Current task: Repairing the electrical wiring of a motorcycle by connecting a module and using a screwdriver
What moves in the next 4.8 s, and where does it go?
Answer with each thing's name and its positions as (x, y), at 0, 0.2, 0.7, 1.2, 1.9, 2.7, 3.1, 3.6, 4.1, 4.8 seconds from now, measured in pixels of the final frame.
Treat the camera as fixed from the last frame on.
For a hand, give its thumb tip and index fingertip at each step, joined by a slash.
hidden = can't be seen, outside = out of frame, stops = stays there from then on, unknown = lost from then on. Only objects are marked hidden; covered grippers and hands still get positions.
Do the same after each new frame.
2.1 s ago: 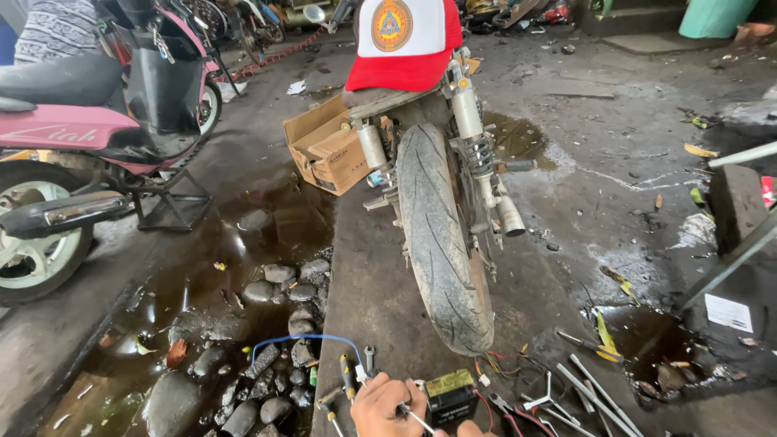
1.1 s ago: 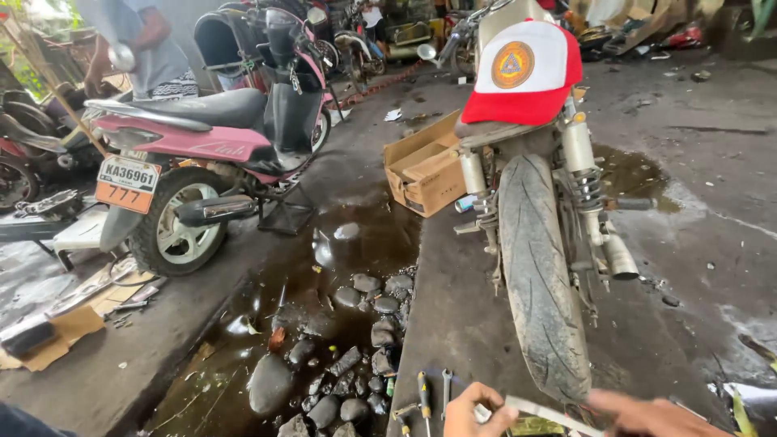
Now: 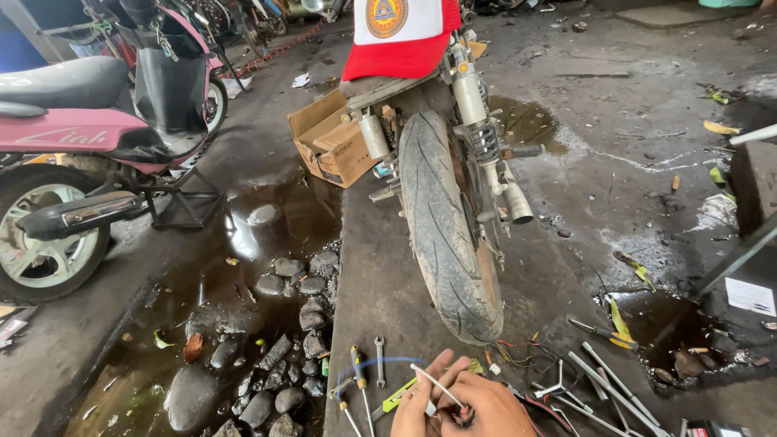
black-handled screwdriver: (449, 396) (451, 394) (469, 380) (485, 359) (468, 413) (463, 435) (461, 432) (464, 430) (507, 423) (495, 428)
wiring harness with white connectors and blue wire: (431, 407) (435, 410) (442, 399) (445, 409) (413, 421) (420, 416) (425, 412) (423, 410) (418, 390) (417, 406)
left hand: (423, 369)/(451, 355) (435, 377)/(457, 361) (445, 385)/(466, 371) (466, 407)/(470, 399) (439, 382)/(412, 419) (432, 376)/(414, 413) (437, 374)/(419, 410) (432, 378)/(424, 410) (429, 371)/(416, 397) (446, 379)/(419, 412)
right hand: (448, 417)/(435, 405) (454, 416)/(447, 413) (459, 399)/(469, 403) (471, 385)/(466, 383) outside/(465, 403) outside/(473, 430) outside/(469, 433) outside (514, 430)/(493, 410) outside/(493, 428)

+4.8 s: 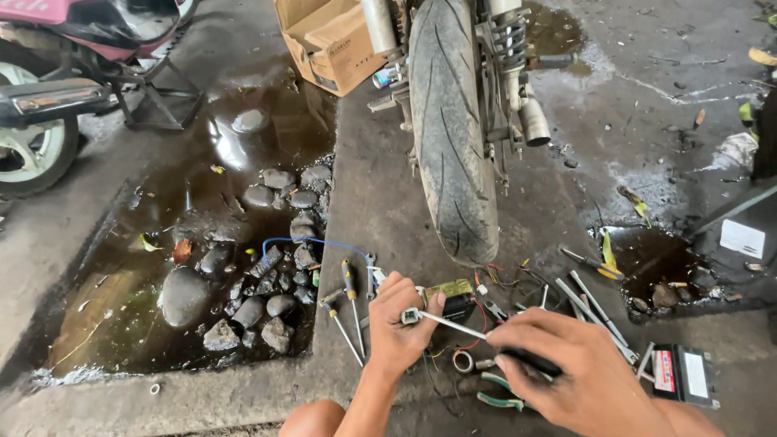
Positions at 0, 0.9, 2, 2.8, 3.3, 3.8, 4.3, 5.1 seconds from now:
black-handled screwdriver: (489, 340) (480, 348) (481, 352) (485, 352) (485, 352) (477, 338) (481, 295) (461, 314)
wiring harness with white connectors and blue wire: (409, 316) (421, 317) (424, 321) (435, 322) (436, 321) (431, 312) (420, 300) (448, 309)
left hand: (442, 292)/(411, 321) (447, 286)/(420, 319) (451, 288)/(423, 322) (460, 290)/(432, 322) (454, 288)/(433, 321) (446, 290)/(432, 315) (405, 270)/(436, 262) (445, 291)/(469, 285)
right hand: (500, 358)/(487, 340) (491, 362)/(480, 353) (492, 369)/(481, 355) (498, 374)/(487, 349) (494, 371)/(488, 348) (484, 348)/(479, 339) (477, 315)/(463, 319) (453, 325)/(463, 324)

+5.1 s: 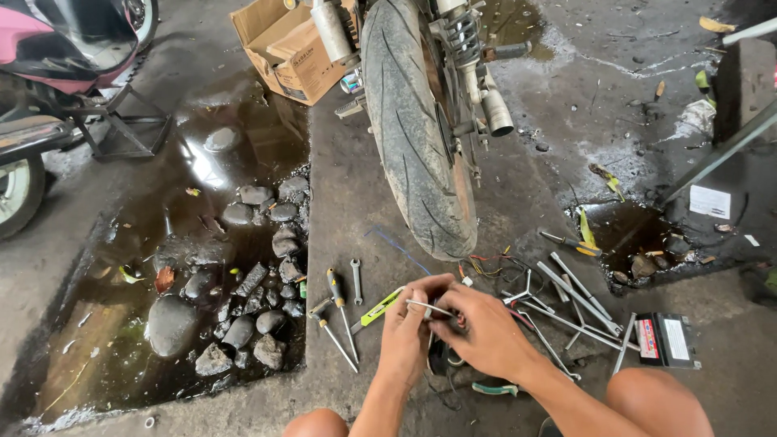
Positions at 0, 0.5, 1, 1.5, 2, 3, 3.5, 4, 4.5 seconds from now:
black-handled screwdriver: (442, 312) (444, 314) (454, 313) (447, 318) (451, 307) (443, 335) (437, 329) (421, 334) (421, 341)
wiring harness with white connectors and blue wire: (427, 308) (421, 291) (427, 296) (432, 298) (430, 298) (398, 314) (403, 317) (394, 319) (389, 320)
left hand: (421, 292)/(446, 283) (422, 294)/(417, 284) (429, 300)/(426, 283) (441, 307)/(435, 284) (440, 306)/(434, 291) (415, 286)/(396, 320) (415, 287)/(398, 322) (403, 290)/(391, 326) (399, 289)/(387, 326)
right hand: (435, 324)/(444, 322) (440, 301)/(450, 303) (447, 312)/(442, 304) (446, 316)/(450, 305) (445, 314)/(447, 306) (481, 377)/(454, 338) (480, 375)/(446, 327) (463, 386)/(436, 335) (464, 391)/(436, 343)

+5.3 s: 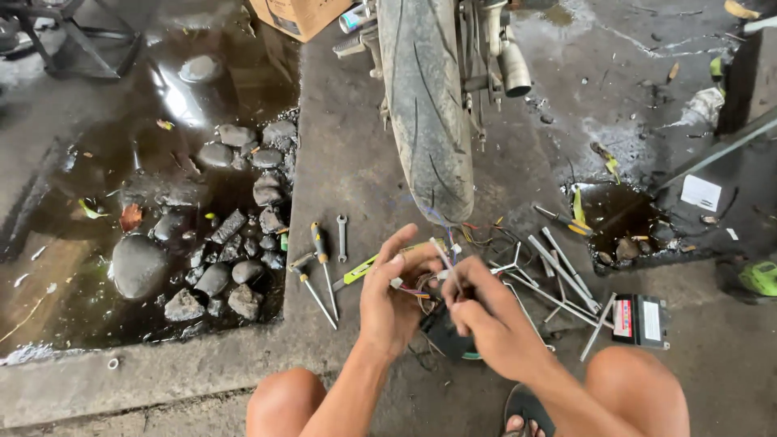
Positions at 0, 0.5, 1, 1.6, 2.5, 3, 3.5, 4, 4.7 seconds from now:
black-handled screwdriver: (452, 269) (442, 276) (445, 275) (452, 260) (462, 337) (447, 335) (435, 326) (431, 318) (457, 329)
wiring harness with white connectors and blue wire: (407, 288) (411, 282) (418, 270) (424, 265) (403, 291) (401, 298) (400, 300) (406, 295) (413, 289)
left hand: (403, 259)/(412, 232) (414, 256)/(430, 228) (435, 260)/(444, 250) (444, 269)/(436, 257) (446, 282)/(410, 293) (445, 282)/(405, 300) (441, 280)/(401, 301) (445, 271)/(403, 297) (448, 264)/(408, 292)
right hand: (454, 302)/(450, 298) (422, 292)/(418, 289) (432, 295)/(446, 295) (430, 276)/(439, 274) (468, 363)/(443, 308) (481, 379)/(448, 334) (454, 373)/(427, 326) (457, 364)/(432, 322) (460, 354)/(433, 316)

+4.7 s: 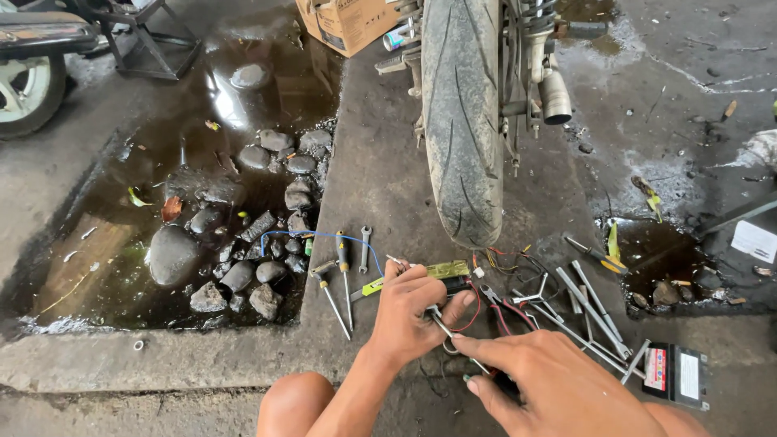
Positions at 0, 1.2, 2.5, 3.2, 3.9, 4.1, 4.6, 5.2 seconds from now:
black-handled screwdriver: (474, 359) (460, 351) (475, 355) (483, 363) (480, 356) (478, 355) (472, 360) (480, 282)
wiring harness with white connectors and blue wire: (431, 312) (418, 314) (421, 318) (432, 328) (438, 325) (439, 327) (441, 331) (406, 279)
left hand: (470, 291)/(426, 315) (460, 293)/(421, 316) (455, 296)/(423, 321) (462, 300)/(431, 329) (460, 296)/(437, 325) (456, 298)/(437, 326) (462, 300)/(441, 328) (401, 246)/(416, 238)
right hand: (474, 386)/(450, 342) (491, 398)/(473, 346) (506, 391)/(488, 354) (512, 396)/(497, 357) (499, 393)/(493, 356) (494, 388)/(489, 361) (489, 395)/(490, 365) (497, 309)/(493, 293)

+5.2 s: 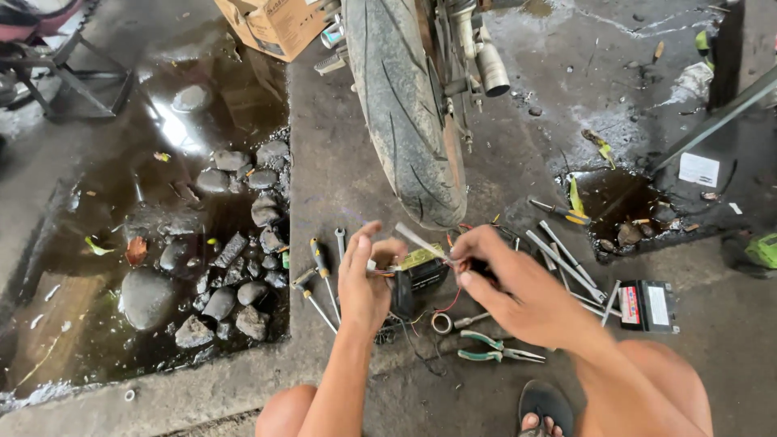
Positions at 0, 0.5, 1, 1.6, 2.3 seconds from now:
black-handled screwdriver: (444, 257) (434, 281) (425, 277) (439, 259) (436, 261)
wiring harness with white connectors and blue wire: (378, 268) (409, 279) (411, 280) (417, 259) (421, 264)
left hand: (366, 238)/(381, 227) (401, 260)/(420, 223) (410, 251)/(423, 226) (424, 263)/(424, 248) (430, 261)/(423, 268)
right hand: (464, 279)/(458, 265) (420, 290)/(414, 283) (415, 287)/(415, 287) (428, 280)/(438, 285) (437, 272)/(446, 268)

